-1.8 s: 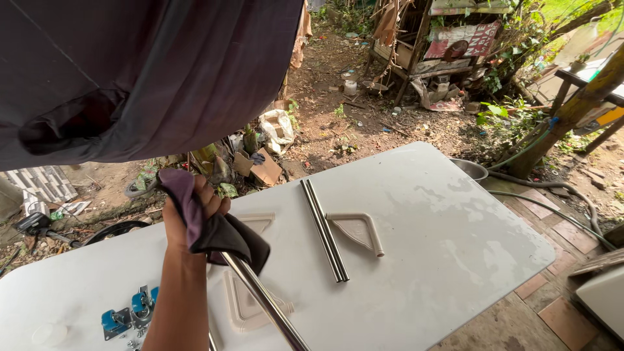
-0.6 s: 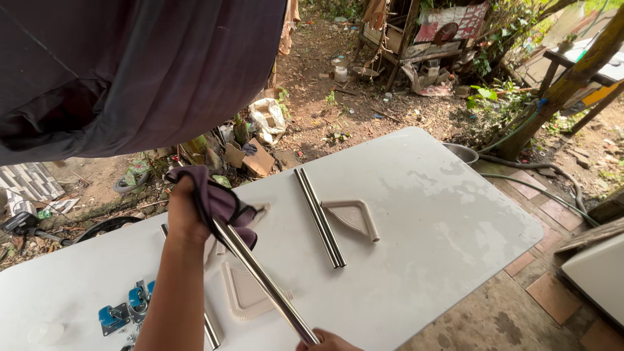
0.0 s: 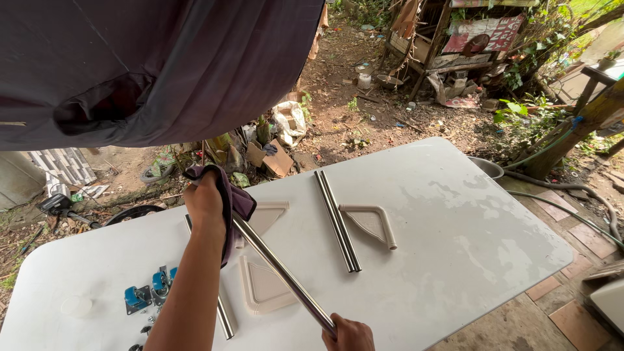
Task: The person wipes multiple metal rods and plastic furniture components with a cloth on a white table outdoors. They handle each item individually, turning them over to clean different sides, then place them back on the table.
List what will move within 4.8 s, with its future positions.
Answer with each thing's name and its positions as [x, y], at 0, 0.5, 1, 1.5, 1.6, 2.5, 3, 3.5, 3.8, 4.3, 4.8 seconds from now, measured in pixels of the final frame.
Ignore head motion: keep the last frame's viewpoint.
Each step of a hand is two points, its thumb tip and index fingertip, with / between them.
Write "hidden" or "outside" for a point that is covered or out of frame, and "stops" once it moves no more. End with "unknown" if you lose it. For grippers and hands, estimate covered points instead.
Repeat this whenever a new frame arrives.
purple and gray cloth: [228, 203] [252, 232] [296, 266] [293, 278] [300, 285] [306, 289] outside [299, 341] [283, 303] [289, 318] [242, 316]
shiny metal rod: [273, 263] [264, 256] [264, 216] [278, 233] [289, 239] [316, 229] [314, 228] [326, 228] [320, 233] [314, 221] [325, 228]
left hand: [211, 172]/[218, 175] [228, 197]/[245, 201] [286, 236]/[290, 244] [297, 249]/[299, 259] [307, 258]/[306, 269] [304, 293]/[299, 303] [311, 314]/[314, 319] [308, 318]/[309, 320] [289, 306]/[283, 314] [286, 314]/[279, 318] [239, 312]/[237, 316]
right hand: [328, 330]/[336, 336] [311, 344]/[315, 339] [280, 296]/[292, 302] [318, 242]/[311, 255] [315, 228]/[306, 239] [316, 214]/[318, 219] [312, 212]/[317, 224] [327, 214]/[336, 227] [316, 216]/[319, 225] [309, 242]/[316, 252] [334, 253]/[345, 249]

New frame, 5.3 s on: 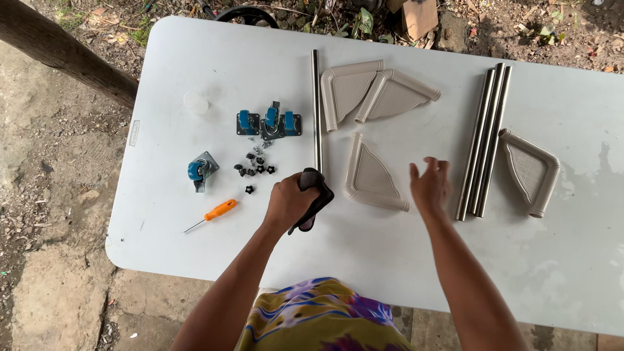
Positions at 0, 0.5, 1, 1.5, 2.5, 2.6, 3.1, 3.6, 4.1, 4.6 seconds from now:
purple and gray cloth: [314, 196] [293, 189] [313, 167] [363, 105] [407, 117] [413, 112] [409, 88] [382, 72] [390, 55] [420, 85]
shiny metal rod: [317, 127] [326, 130] [337, 148] [407, 221] [430, 232] [429, 225] [410, 186] [393, 156] [404, 180] [412, 170]
left hand: [315, 191]/[314, 188] [294, 188]/[293, 181] [314, 162]/[319, 163] [348, 72]/[365, 85] [380, 70]/[402, 74] [386, 50]/[405, 54] [404, 39]/[405, 65] [380, 40]/[359, 44] [382, 23]/[383, 33] [427, 39]/[408, 43]
right hand: [413, 167]/[428, 163] [318, 180]/[333, 178] [346, 215]/[350, 222] [458, 303]/[443, 315] [481, 313]/[460, 327] [481, 309]/[456, 323] [422, 280]/[430, 291] [413, 241]/[423, 250] [437, 270]/[428, 284] [419, 271]/[414, 278]

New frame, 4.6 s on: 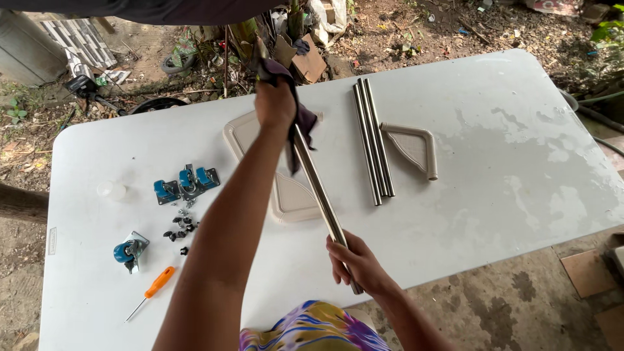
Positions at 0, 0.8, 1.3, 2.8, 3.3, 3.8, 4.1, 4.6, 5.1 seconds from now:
purple and gray cloth: [294, 109] [309, 177] [261, 110] [327, 229] [276, 272] [269, 283] [262, 267] [269, 276] [272, 282]
shiny metal rod: [310, 171] [294, 140] [299, 193] [355, 173] [316, 176] [311, 197] [290, 192] [354, 154] [364, 148]
left hand: [282, 78]/[275, 84] [310, 160]/[299, 164] [240, 75]/[246, 80] [332, 228]/[318, 224] [282, 260]/[283, 259] [261, 257]/[272, 257] [254, 254]/[263, 261] [260, 263]/[266, 267] [263, 273]/[269, 277]
right hand: [329, 242]/[331, 251] [305, 222]/[316, 224] [330, 262]/[332, 273] [336, 177]/[337, 185] [324, 147]/[327, 161] [325, 163]/[327, 176] [282, 210]/[283, 212] [350, 171]/[360, 172] [362, 169]/[375, 166]

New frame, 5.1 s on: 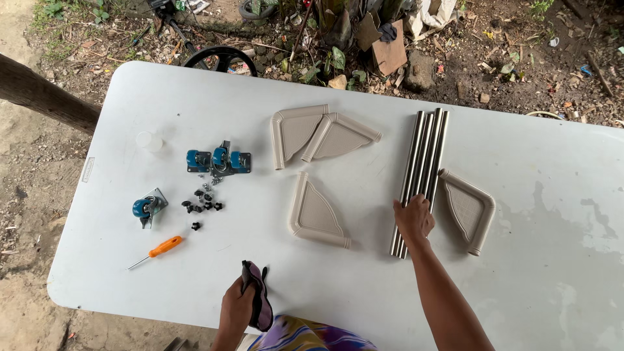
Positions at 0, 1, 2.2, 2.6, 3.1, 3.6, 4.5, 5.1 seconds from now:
purple and gray cloth: [258, 295] [161, 268] [211, 250] [235, 301] [281, 286] [258, 320] [284, 313] [276, 329]
beige plastic corner bracket: [314, 215] [324, 230] [269, 307] [265, 323] [297, 326] [314, 321] [336, 324] [356, 326]
left hand: [253, 284]/[257, 289] [160, 235]/[178, 215] [206, 233]/[221, 238] [237, 307]/[238, 282] [283, 295]/[280, 275] [267, 328]/[269, 294] [279, 332]/[298, 301] [281, 340]/[277, 331]
right hand: [397, 202]/[413, 204] [336, 238]/[339, 227] [276, 306]/[300, 309] [285, 294]/[298, 281] [318, 284]/[324, 262] [323, 282]/[337, 293] [357, 293]/[370, 307] [412, 317]/[396, 279]

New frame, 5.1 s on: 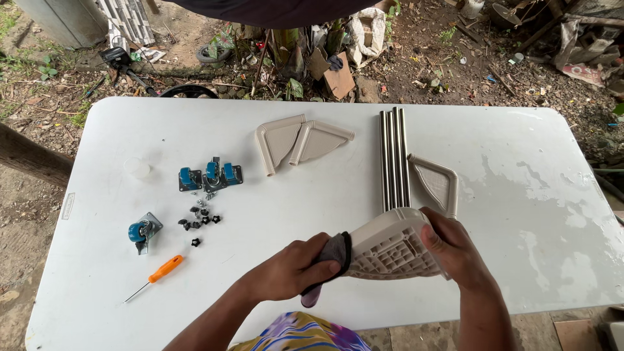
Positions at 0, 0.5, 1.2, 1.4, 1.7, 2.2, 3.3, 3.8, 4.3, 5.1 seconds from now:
purple and gray cloth: [330, 261] [320, 261] [319, 252] [332, 254] [354, 234] [337, 212] [356, 234] [333, 255] [322, 250] [320, 214]
beige plastic corner bracket: [390, 249] [383, 255] [364, 249] [386, 258] [407, 241] [386, 243] [378, 225] [369, 262] [395, 198] [386, 196]
left hand: [338, 262]/[328, 268] [319, 241]/[330, 258] [345, 224]/[334, 208] [353, 235]/[354, 208] [364, 261]/[361, 220] [348, 221]/[345, 216] [365, 230]/[350, 222] [348, 219]/[337, 218] [314, 209]/[317, 218] [319, 221]/[323, 195]
right hand: [430, 228]/[408, 217] [412, 263]/[411, 241] [462, 244]/[477, 185] [427, 274]/[413, 205] [449, 229]/[447, 197] [414, 218]/[403, 185] [384, 201]/[391, 173] [376, 237]/[359, 212] [500, 232]/[500, 207] [404, 210]/[423, 181]

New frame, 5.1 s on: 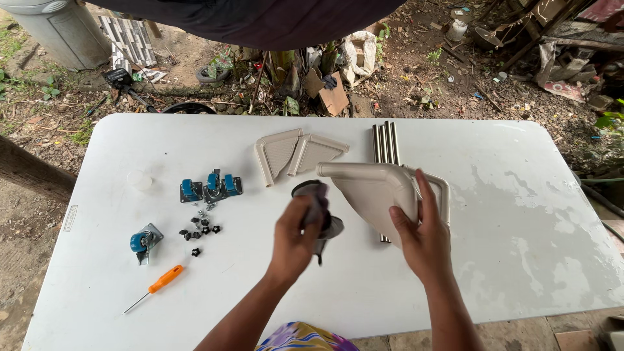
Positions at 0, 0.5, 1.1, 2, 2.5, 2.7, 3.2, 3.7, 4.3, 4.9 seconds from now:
purple and gray cloth: [316, 213] [326, 193] [359, 227] [337, 196] [349, 216] [358, 238] [317, 221] [257, 178] [295, 228] [331, 218]
beige plastic corner bracket: [378, 195] [373, 198] [376, 198] [368, 208] [369, 205] [368, 200] [355, 220] [317, 223] [330, 246] [349, 251]
left hand: [316, 219]/[318, 195] [327, 209]/[336, 178] [365, 252]/[388, 230] [360, 238]/[361, 216] [350, 241]/[361, 215] [358, 266]/[371, 246] [341, 246]/[342, 221] [281, 212]/[275, 178] [307, 241]/[306, 220] [327, 235]/[335, 199]
right hand: [394, 206]/[412, 180] [390, 216]/[410, 178] [411, 216]/[422, 182] [394, 208]/[401, 187] [400, 206]/[403, 186] [402, 208]/[410, 184] [386, 222]/[395, 195] [350, 236]/[363, 205] [357, 240]/[376, 212] [355, 231]/[365, 206]

